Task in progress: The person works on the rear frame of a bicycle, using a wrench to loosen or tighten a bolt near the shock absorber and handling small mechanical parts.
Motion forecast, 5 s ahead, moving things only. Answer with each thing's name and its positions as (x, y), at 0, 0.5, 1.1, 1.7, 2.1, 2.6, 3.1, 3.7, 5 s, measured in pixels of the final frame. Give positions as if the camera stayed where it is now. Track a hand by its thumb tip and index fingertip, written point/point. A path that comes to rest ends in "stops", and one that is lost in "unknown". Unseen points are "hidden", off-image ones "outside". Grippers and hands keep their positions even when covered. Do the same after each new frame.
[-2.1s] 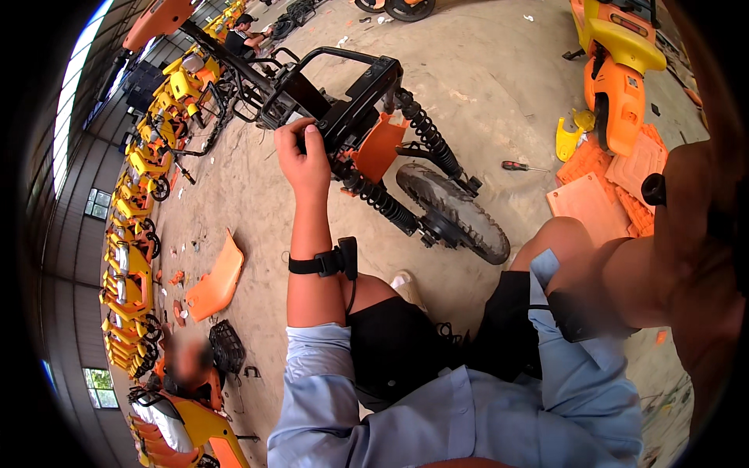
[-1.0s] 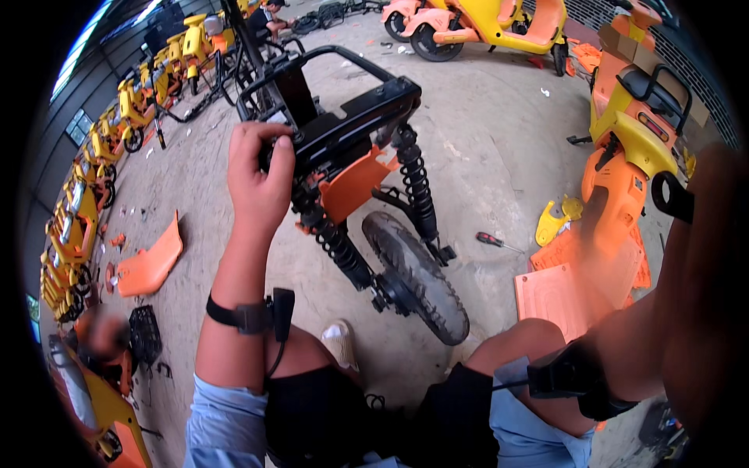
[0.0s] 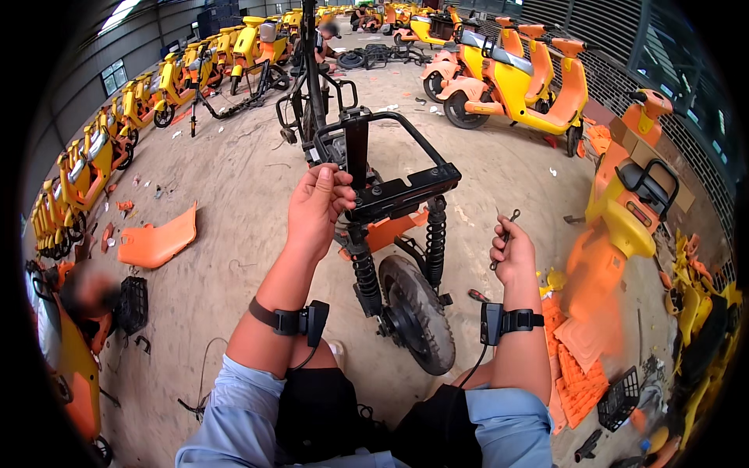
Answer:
dark metal ring wrench: (506, 239) (448, 250) (446, 256) (492, 168) (484, 163) (472, 160) (470, 160) (480, 164) (495, 177)
left hand: (324, 169)/(336, 166) (411, 237)/(408, 221) (421, 249)/(430, 225) (387, 211)/(374, 180) (390, 212)/(378, 185) (391, 211)/(377, 185) (389, 212)/(378, 185) (389, 212)/(379, 185) (399, 192)/(397, 168)
right hand: (503, 222)/(499, 220) (436, 229)/(425, 233) (425, 240)/(424, 235) (474, 170)/(481, 164) (472, 169)/(476, 163) (464, 167)/(472, 162) (456, 161)/(479, 166) (465, 169)/(470, 165) (498, 178)/(486, 178)

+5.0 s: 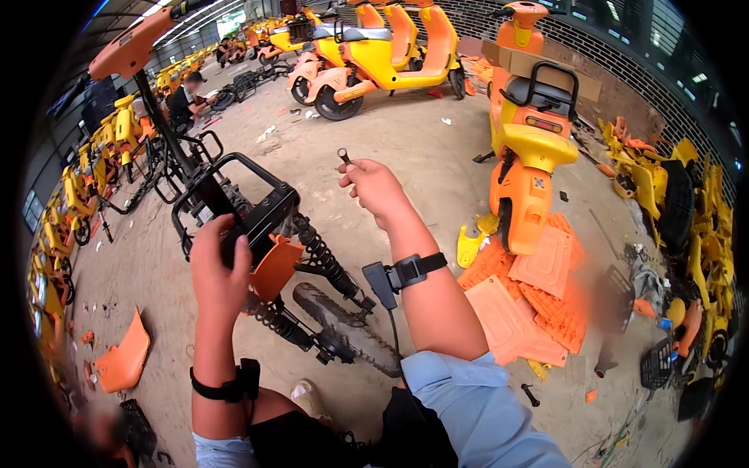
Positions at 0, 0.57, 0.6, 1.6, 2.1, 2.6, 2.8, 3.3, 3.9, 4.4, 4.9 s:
dark metal ring wrench: (349, 167) (301, 174) (300, 173) (331, 182) (276, 216) (330, 165) (330, 165) (325, 189) (332, 168) stops
left hand: (242, 239)/(231, 217) (300, 189)/(285, 175) (300, 188)/(286, 175) (295, 186)/(293, 176) (294, 183)/(294, 173) (298, 186)/(290, 179) (301, 185)/(291, 178) (294, 189)/(292, 178) (269, 201)/(287, 175) stops
right hand: (351, 168)/(342, 172) (326, 173)/(306, 168) (327, 173)/(306, 168) (346, 181)/(353, 180) (263, 247)/(268, 230) (357, 148)/(347, 147) (355, 148)/(346, 149) (327, 179)/(324, 187) (352, 144)/(341, 167) (344, 141)/(338, 161) (352, 139)/(343, 159)

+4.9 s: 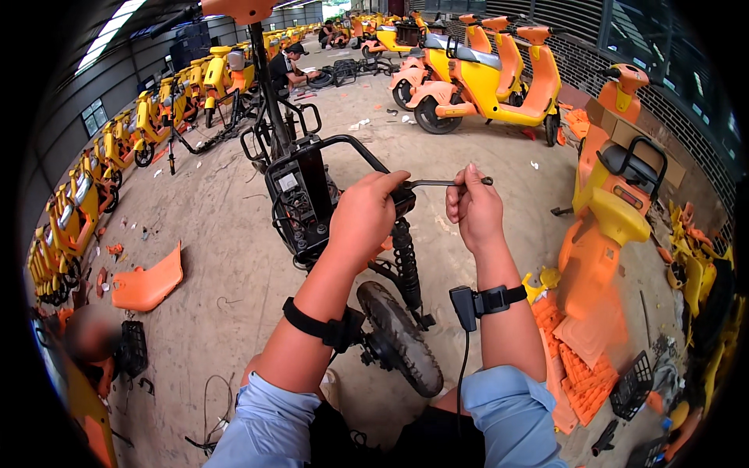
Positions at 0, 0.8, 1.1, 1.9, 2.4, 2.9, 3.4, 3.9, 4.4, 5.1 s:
dark metal ring wrench: (447, 183) (439, 203) (399, 214) (446, 180) (396, 229) (446, 188) (450, 184) (407, 211) (448, 184) (419, 222)
right hand: (474, 164)/(460, 180) (447, 196)/(439, 205) (385, 217)/(392, 218) (464, 167)/(452, 171) (381, 228)/(391, 211) (454, 178)/(441, 179) (465, 177)/(450, 179) (394, 213)/(394, 205) (463, 176)/(447, 178) (411, 217)/(410, 215)

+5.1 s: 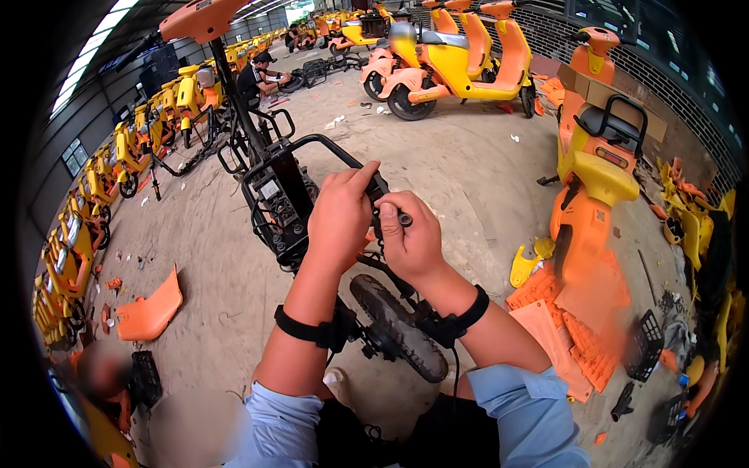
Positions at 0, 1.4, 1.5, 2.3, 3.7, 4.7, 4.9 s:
dark metal ring wrench: (392, 208) (397, 211) (381, 226) (422, 181) (402, 192) (405, 181) (420, 170)
right hand: (382, 204)/(382, 203) (410, 189)/(403, 191) (377, 212)/(378, 206) (432, 173)/(415, 182) (396, 185)/(391, 192) (404, 173)/(398, 183) (429, 155)/(417, 169)

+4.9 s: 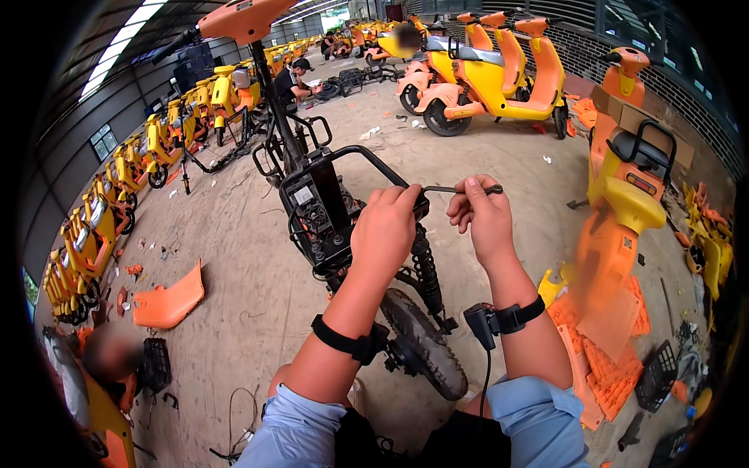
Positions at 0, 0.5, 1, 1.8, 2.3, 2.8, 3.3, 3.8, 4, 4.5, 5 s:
dark metal ring wrench: (460, 190) (418, 236) (458, 193) (443, 214) (462, 197) (436, 211) (462, 198) (418, 225) (448, 203) (454, 191) (462, 197)
right hand: (470, 176)/(457, 189) (409, 229)/(413, 230) (468, 181)/(454, 191) (433, 212)/(428, 217) (472, 188)/(461, 200) (430, 208)/(428, 212) (478, 187)/(465, 199) (408, 227)/(413, 222) (453, 201)/(445, 205) (480, 184)/(467, 193) (462, 183)/(445, 189)

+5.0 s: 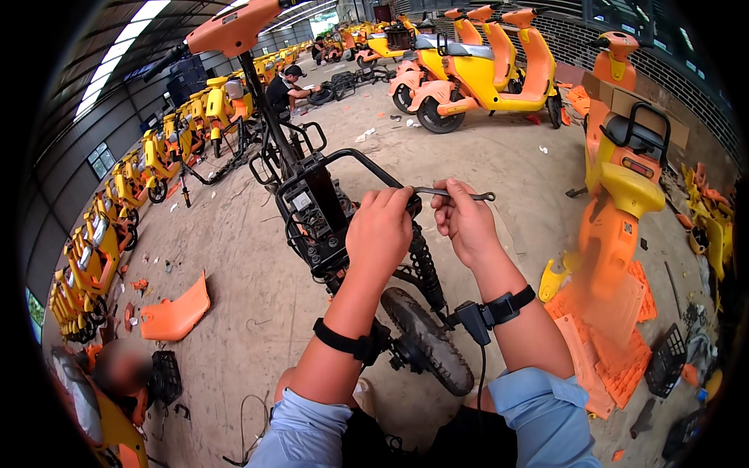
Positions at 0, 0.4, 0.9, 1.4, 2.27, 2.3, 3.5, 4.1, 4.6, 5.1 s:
dark metal ring wrench: (453, 193) (451, 192) (411, 225) (451, 189) (452, 193) (452, 191) (453, 189) (416, 226) (451, 191) (418, 220)
right hand: (452, 179)/(436, 186) (447, 176)/(432, 190) (401, 216)/(404, 208) (456, 177)/(438, 186) (455, 179)/(437, 194) (456, 177)/(439, 191) (459, 172)/(443, 187) (406, 215)/(408, 222) (454, 176)/(442, 193) (409, 212)/(410, 221)

